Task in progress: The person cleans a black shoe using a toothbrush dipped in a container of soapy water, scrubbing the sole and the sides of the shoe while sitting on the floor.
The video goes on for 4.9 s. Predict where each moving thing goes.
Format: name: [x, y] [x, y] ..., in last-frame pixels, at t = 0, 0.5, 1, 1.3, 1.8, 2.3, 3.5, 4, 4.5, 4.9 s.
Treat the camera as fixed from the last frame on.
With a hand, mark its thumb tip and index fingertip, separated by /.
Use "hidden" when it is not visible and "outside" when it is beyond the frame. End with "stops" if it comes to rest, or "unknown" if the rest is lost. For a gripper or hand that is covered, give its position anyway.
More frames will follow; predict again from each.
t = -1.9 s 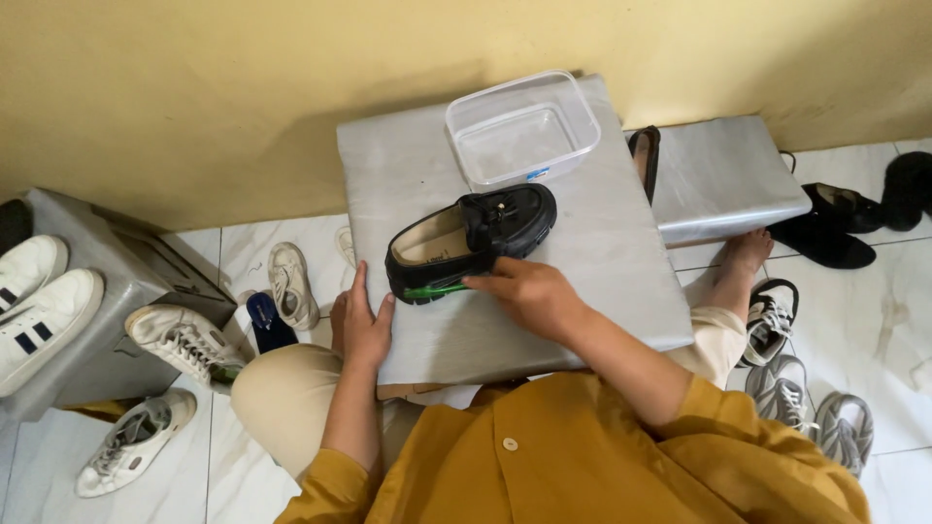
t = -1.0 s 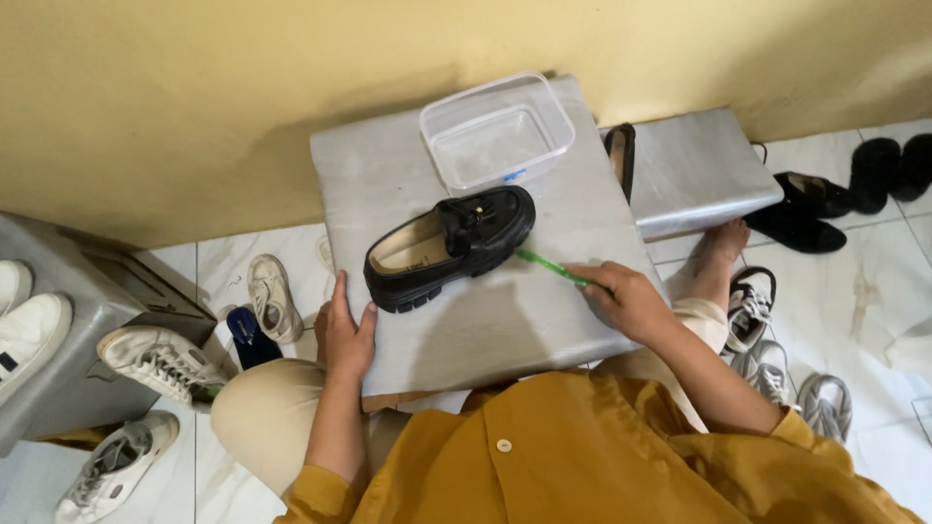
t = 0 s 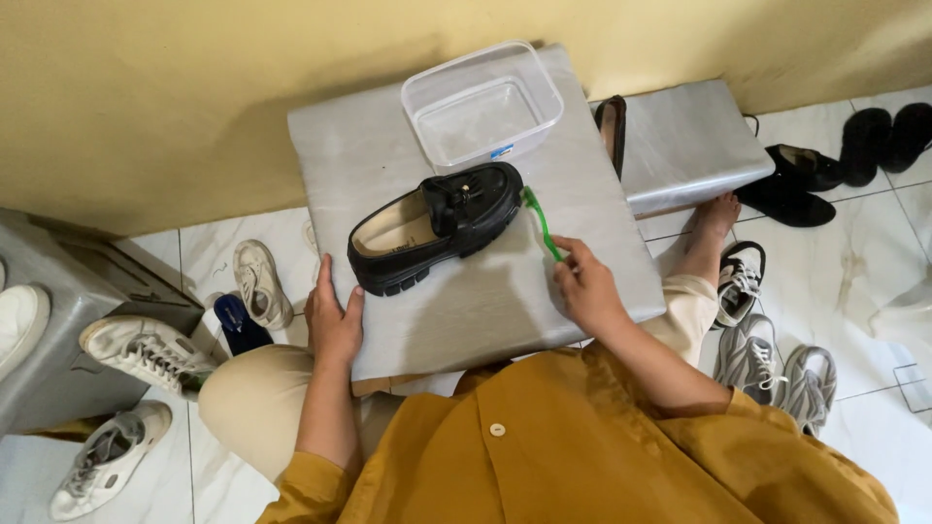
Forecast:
green toothbrush: [548, 237] [530, 267] [419, 298] [420, 298] [424, 298] [430, 296] [448, 287] [457, 283] [456, 277] [468, 272]
right hand: [563, 265]/[554, 241] [543, 297]/[535, 267] [452, 295]/[430, 293] [459, 295]/[433, 293] [460, 297]/[436, 294] [467, 294]/[446, 291] [487, 281]/[466, 283] [494, 279]/[471, 280] [498, 273]/[473, 276] [502, 265]/[479, 269]

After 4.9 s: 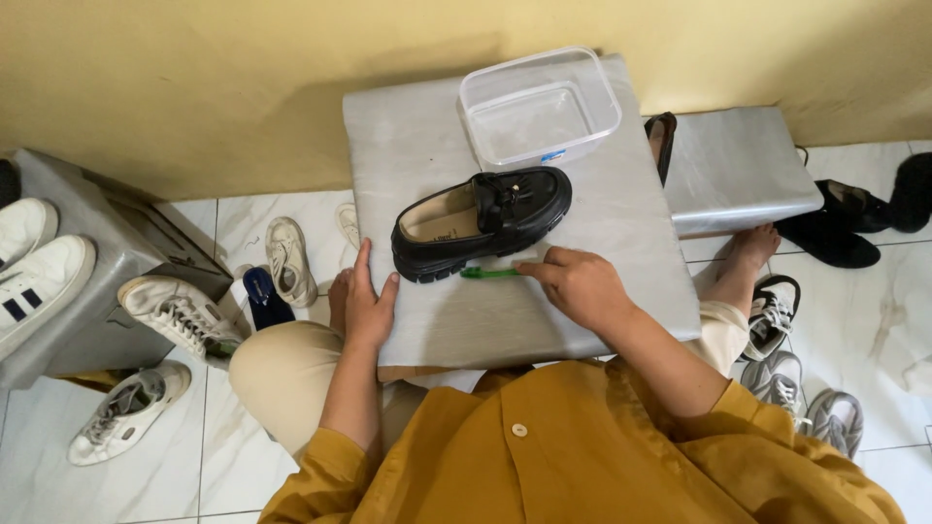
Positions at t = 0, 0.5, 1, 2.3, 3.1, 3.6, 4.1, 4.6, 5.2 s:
green toothbrush: [508, 272] [525, 256] [596, 247] [578, 243] [602, 226] [595, 233] [612, 220] [611, 235] [584, 224]
right hand: [543, 269]/[519, 270] [560, 256]/[538, 256] [633, 252]/[612, 248] [611, 243]/[591, 241] [636, 229]/[616, 225] [627, 235]/[610, 232] [644, 229]/[625, 218] [629, 257]/[617, 236] [591, 252]/[588, 221]

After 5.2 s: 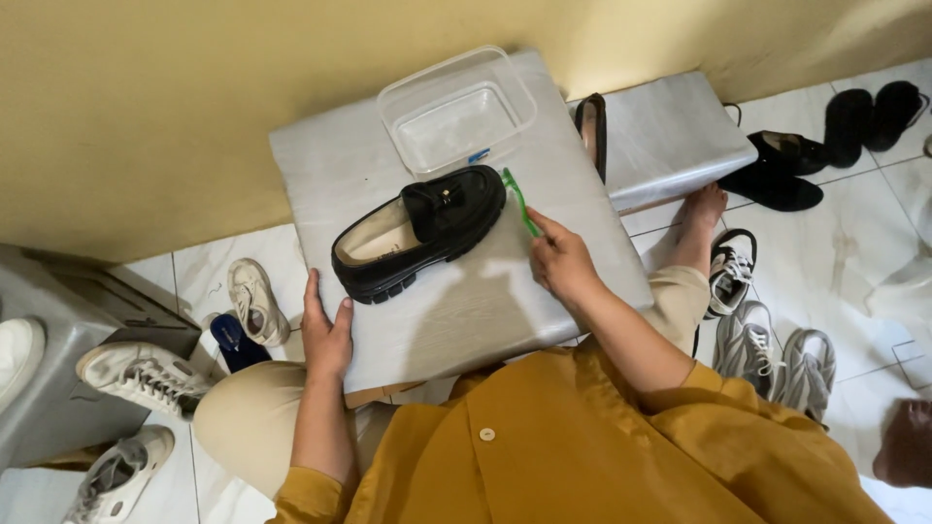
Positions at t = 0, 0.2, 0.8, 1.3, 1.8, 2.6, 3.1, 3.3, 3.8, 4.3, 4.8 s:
green toothbrush: [526, 215] [531, 210] [524, 210] [529, 205] [530, 208] [530, 237] [503, 269] [459, 310] [405, 294] [416, 306] [408, 307]
right hand: [536, 242]/[529, 212] [540, 234]/[535, 205] [535, 233]/[527, 209] [539, 239]/[531, 210] [543, 234]/[535, 202] [540, 272]/[534, 237] [521, 301]/[504, 269] [504, 330]/[471, 314] [462, 293]/[423, 295] [458, 302]/[425, 306] [455, 316]/[430, 313]

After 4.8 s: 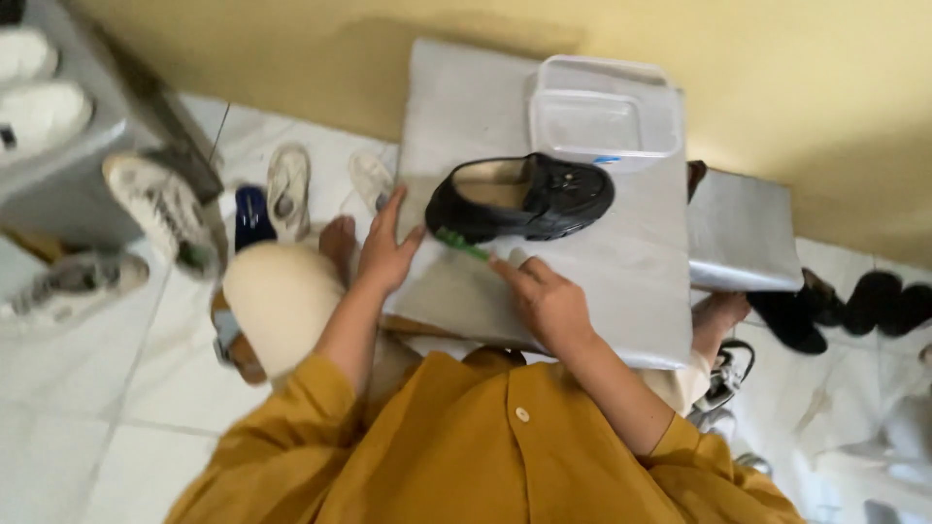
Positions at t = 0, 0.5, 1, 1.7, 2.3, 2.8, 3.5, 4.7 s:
green toothbrush: [478, 253] [484, 265] [522, 268] [643, 225] [628, 226] [636, 219] [639, 125] [612, 239]
left hand: [420, 226]/[403, 187] [420, 223]/[399, 182] [411, 228]/[394, 188] [406, 187]/[399, 159] [396, 169]/[388, 160] [397, 170]/[390, 161] [395, 160]/[381, 155] [395, 170]/[372, 143]
right hand: [518, 281]/[496, 268] [521, 281]/[498, 271] [559, 289]/[533, 271] [660, 252]/[654, 230] [644, 243]/[635, 223] [649, 241]/[644, 220] [658, 136]/[641, 125] [623, 266]/[622, 241]

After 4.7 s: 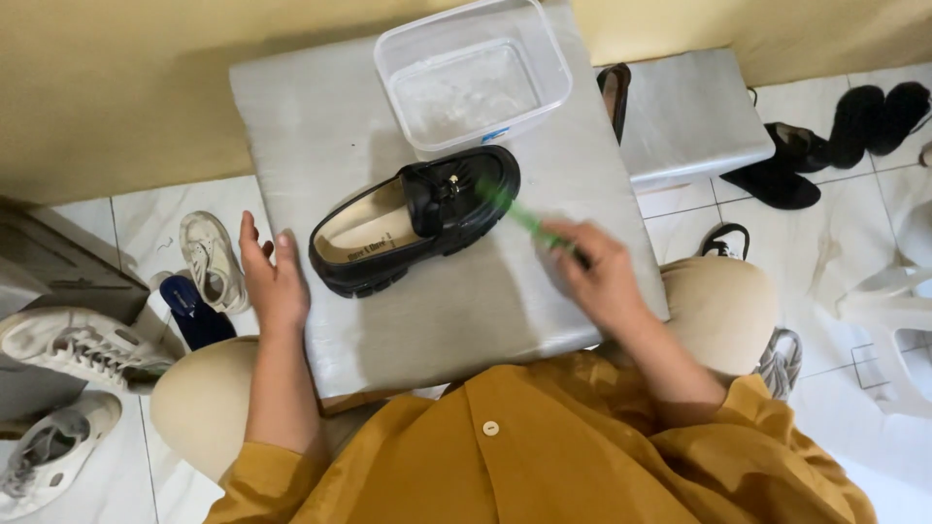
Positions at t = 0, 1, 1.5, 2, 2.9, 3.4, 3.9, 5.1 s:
green toothbrush: [534, 227] [543, 220] [539, 225] [555, 203] [545, 213] [536, 241] [535, 251] [568, 208]
left hand: [279, 234]/[243, 213] [277, 232]/[268, 222] [279, 228]/[269, 220] [283, 220]/[269, 214] [273, 232]/[265, 221] [284, 219]/[272, 211] [282, 223]/[274, 212] [283, 268]/[261, 242]
right hand: [555, 251]/[544, 226] [564, 245]/[555, 223] [557, 241]/[551, 223] [572, 228]/[566, 204] [556, 239]/[553, 214] [551, 259]/[542, 235] [552, 262]/[539, 246] [583, 233]/[580, 214]

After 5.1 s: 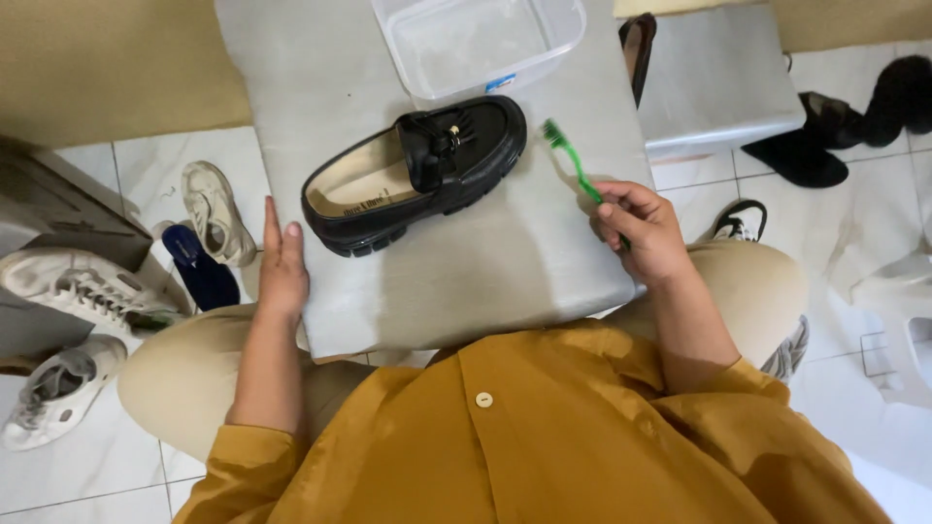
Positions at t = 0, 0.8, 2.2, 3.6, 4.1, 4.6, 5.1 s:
green toothbrush: [584, 180] [478, 255] [305, 242] [415, 255] [428, 272] [426, 250] [425, 269]
left hand: [286, 224]/[266, 197] [448, 286]/[460, 256] [294, 280]/[298, 247] [397, 308]/[402, 261] [405, 309]/[418, 274] [393, 287]/[414, 255] [399, 296]/[416, 271]
right hand: [598, 208]/[596, 187] [498, 286]/[501, 272] [597, 197]/[607, 167] stops

